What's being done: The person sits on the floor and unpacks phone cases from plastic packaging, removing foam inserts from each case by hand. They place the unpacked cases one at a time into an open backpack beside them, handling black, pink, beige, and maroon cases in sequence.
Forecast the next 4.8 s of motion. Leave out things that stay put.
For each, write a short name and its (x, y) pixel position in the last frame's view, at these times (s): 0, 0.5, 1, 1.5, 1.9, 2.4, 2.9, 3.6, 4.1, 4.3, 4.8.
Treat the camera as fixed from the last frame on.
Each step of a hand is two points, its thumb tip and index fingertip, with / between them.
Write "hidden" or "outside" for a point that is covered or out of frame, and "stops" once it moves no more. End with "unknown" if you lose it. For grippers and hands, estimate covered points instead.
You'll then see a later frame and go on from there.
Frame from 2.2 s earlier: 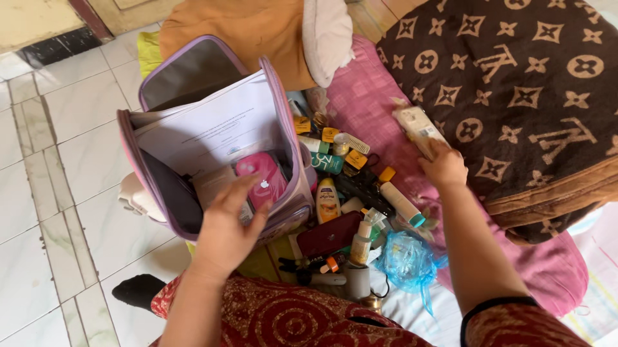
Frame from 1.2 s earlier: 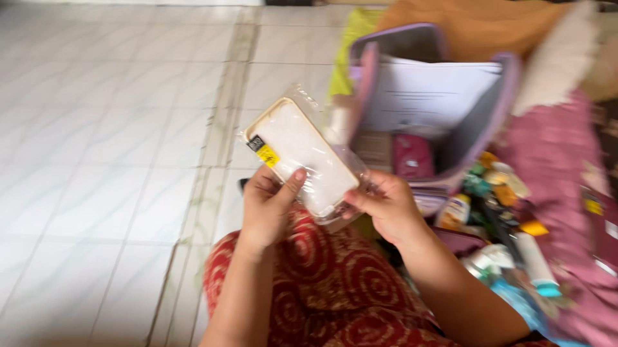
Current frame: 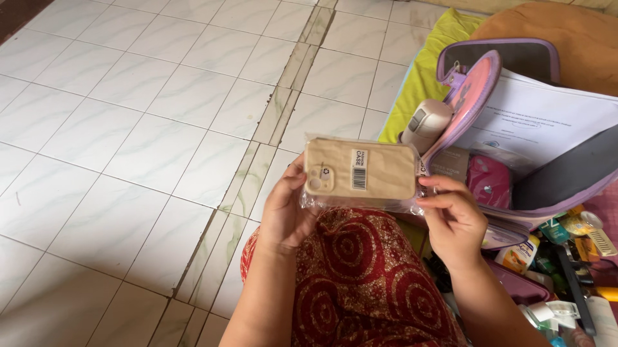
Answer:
beige phone case: (360, 171) (365, 182) (380, 218) (360, 194) (355, 227) (365, 226) (348, 210) (360, 239) (373, 236) stops
clear plastic sleeve of the beige case: (363, 174) (367, 185) (380, 221) (361, 194) (356, 229) (368, 229) (350, 207) (359, 234) (374, 236) stops
left hand: (302, 172)/(318, 150) (301, 169)/(307, 156) (351, 190)/(339, 170) (373, 202)/(365, 181) (366, 196)/(358, 191) (345, 178)/(338, 175) (350, 165)/(345, 163) (339, 161)/(330, 157) (365, 217)/(361, 194) (357, 206)/(354, 183) (339, 205)/(341, 198)
right hand: (422, 201)/(423, 202) (431, 211)/(442, 178) (386, 212)/(382, 197) (373, 228)/(371, 190) (355, 225)/(370, 181) (381, 215)/(380, 186) (357, 227)/(378, 176) (370, 241)/(374, 196) (380, 232)/(384, 191) (380, 232)/(384, 190) (384, 233)/(381, 207)

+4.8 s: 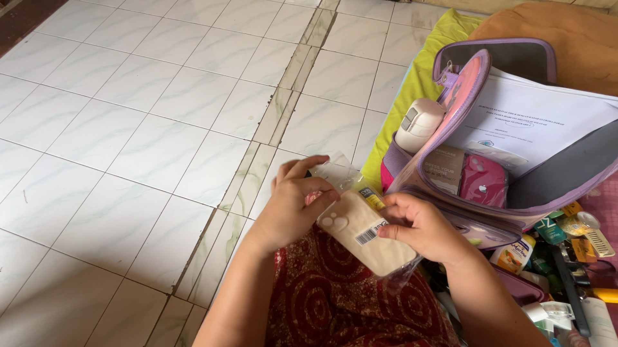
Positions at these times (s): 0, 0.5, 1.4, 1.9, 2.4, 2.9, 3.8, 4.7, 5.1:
beige phone case: (367, 233) (366, 233) (292, 181) (354, 193) (383, 158) (359, 152) (436, 150) (352, 163) (366, 183)
clear plastic sleeve of the beige case: (367, 233) (366, 233) (371, 265) (363, 267) stops
white foam insert: hidden hidden hidden hidden hidden hidden hidden (356, 161) (365, 184)
left hand: (333, 202)/(336, 195) (326, 212)/(334, 205) (241, 145)/(251, 149) (316, 146)/(320, 146) (322, 170)/(325, 158) (420, 228)/(400, 159) (438, 282)/(432, 213) (347, 184)/(374, 167) (339, 190)/(368, 179)
right hand: (380, 231)/(377, 206) (380, 233)/(375, 211) (396, 278)/(384, 254) (418, 200)/(358, 197) (416, 190)/(357, 164) (410, 205)/(372, 170) (472, 198)/(403, 139) (358, 224)/(365, 167) (351, 234)/(379, 148)

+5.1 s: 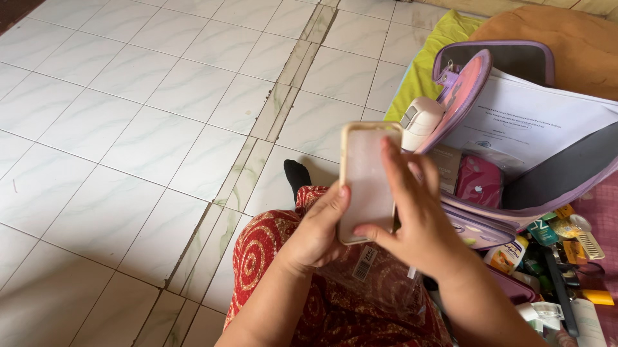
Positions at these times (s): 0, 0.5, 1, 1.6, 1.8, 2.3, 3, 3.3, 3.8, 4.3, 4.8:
beige phone case: (370, 183) (362, 177) (331, 171) (344, 158) (338, 153) (306, 174) (323, 186) (344, 180) (357, 191) (360, 177) (408, 146)
clear plastic sleeve of the beige case: (373, 273) (373, 273) (373, 273) (373, 273) (373, 273) (373, 273) (373, 273) (373, 273) (373, 273) (373, 273) (362, 255)
white foam insert: (369, 183) (370, 203) (497, 233) (407, 232) (403, 235) (431, 243) (415, 225) (399, 181) (357, 190) (360, 177) (410, 147)
left hand: (343, 189)/(371, 179) (326, 178)/(376, 179) (302, 166)/(348, 152) (334, 176)/(333, 158) (326, 168)/(328, 153) (309, 166)/(356, 166) (292, 178)/(353, 160) (317, 170)/(358, 161) (356, 194)/(372, 184) (345, 174)/(344, 165) (313, 217)/(310, 212)
right hand: (353, 233)/(385, 147) (390, 201)/(401, 185) (542, 191)/(518, 193) (433, 188)/(420, 189) (430, 189)/(419, 193) (434, 189)/(421, 190) (420, 185)/(408, 167) (430, 155)/(439, 126) (377, 151)/(370, 131) (374, 147)/(381, 121) (438, 134)/(440, 108)

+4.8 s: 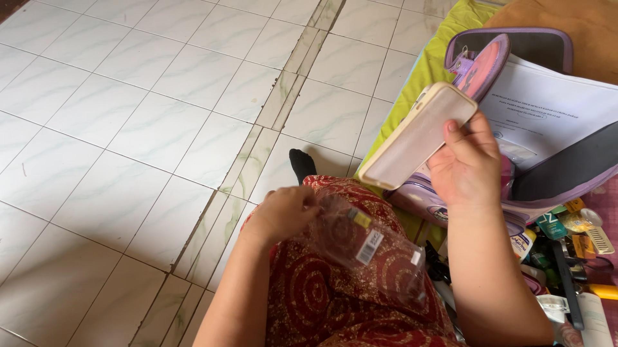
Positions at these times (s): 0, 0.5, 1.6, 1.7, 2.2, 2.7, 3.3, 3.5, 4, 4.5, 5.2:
beige phone case: (417, 136) (419, 133) (349, 196) (363, 219) (366, 221) (365, 227) (379, 239) (381, 238) (379, 232) (381, 234) (373, 228)
clear plastic sleeve of the beige case: (368, 247) (370, 233) (379, 236) (373, 234) (366, 225) (365, 224) (379, 239) (381, 239) (379, 235) (381, 237) (373, 231)
white foam insert: (420, 137) hidden (351, 194) (365, 218) (366, 220) (365, 227) (378, 239) (380, 238) (378, 232) (380, 234) (370, 229)
left hand: (318, 208)/(315, 203) (333, 192)/(342, 179) (338, 233)/(354, 180) (334, 229)/(348, 171) (334, 164)/(324, 104) (352, 182)/(358, 178) (357, 193)/(365, 188) (357, 194)/(365, 193) (351, 193)/(360, 199) (370, 213)/(362, 197) (361, 198)/(363, 196)
right hand: (449, 124)/(453, 96) (448, 112)/(450, 91) (344, 166)/(328, 142) (349, 179)/(338, 165) (375, 197)/(367, 175) (395, 182)/(386, 176) (399, 195)/(396, 190) (406, 197)/(403, 196) (413, 202)/(406, 207) (390, 210)/(403, 180) (395, 209)/(396, 204)

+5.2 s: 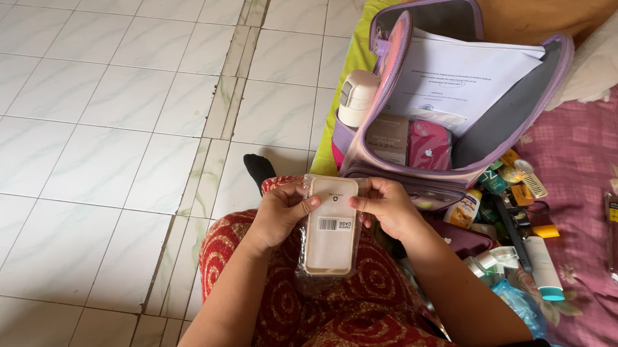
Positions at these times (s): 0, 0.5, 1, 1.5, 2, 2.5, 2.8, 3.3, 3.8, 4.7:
beige phone case: (331, 227) (334, 225) (383, 204) (446, 130) (405, 136) (385, 131) (388, 130) (401, 140) stops
clear plastic sleeve of the beige case: (331, 229) (334, 227) (383, 204) (448, 127) (406, 134) (385, 131) (388, 130) (401, 140) stops
maroon phone case: (612, 234) (612, 234) (612, 234) (612, 234) (612, 234) (612, 234) (612, 234) (612, 234) (602, 214) (413, 145)
clear plastic sleeve of the maroon case: (611, 234) (611, 234) (611, 234) (611, 234) (611, 234) (611, 234) (611, 234) (611, 234) (600, 210) (414, 150)
left hand: (316, 199)/(319, 196) (309, 200)/(316, 198) (362, 232)/(360, 227) (382, 179)/(394, 156) (386, 193)/(394, 163) (386, 194)/(396, 159) (389, 195)/(398, 157) (398, 178)/(397, 159) (410, 219)/(429, 203) (398, 197)/(401, 174)
right hand: (352, 202)/(353, 197) (363, 198)/(366, 199) (419, 187)/(374, 184) (454, 129)/(454, 112) (414, 138)/(417, 123) (393, 142)/(394, 127) (398, 142)/(402, 118) (393, 139)/(390, 128) (617, 192)/outside (432, 177)/(429, 154)

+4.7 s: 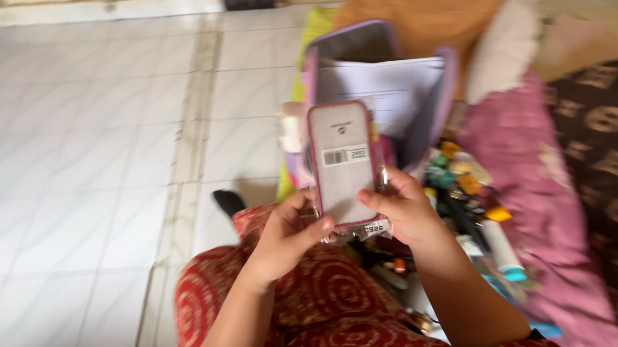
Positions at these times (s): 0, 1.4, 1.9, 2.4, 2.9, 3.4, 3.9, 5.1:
maroon phone case: (344, 166) (262, 217) (261, 225) (264, 244) (281, 241) (278, 242) (277, 242) (174, 233)
clear plastic sleeve of the maroon case: (346, 171) (265, 220) (264, 228) (267, 247) (274, 241) (280, 244) (279, 243) (300, 242)
left hand: (326, 222)/(330, 198) (212, 227)/(203, 220) (202, 224)/(198, 219) (193, 220)/(194, 218) (174, 221)/(184, 218) (213, 240)/(199, 229) (220, 231)/(216, 219) (103, 267)/(101, 260)
right hand: (363, 193)/(358, 173) (305, 220)/(294, 206) (298, 230)/(289, 215) (299, 246)/(289, 233) (308, 245)/(296, 231) (314, 240)/(304, 226) (311, 238)/(297, 224) (335, 231)/(326, 228)

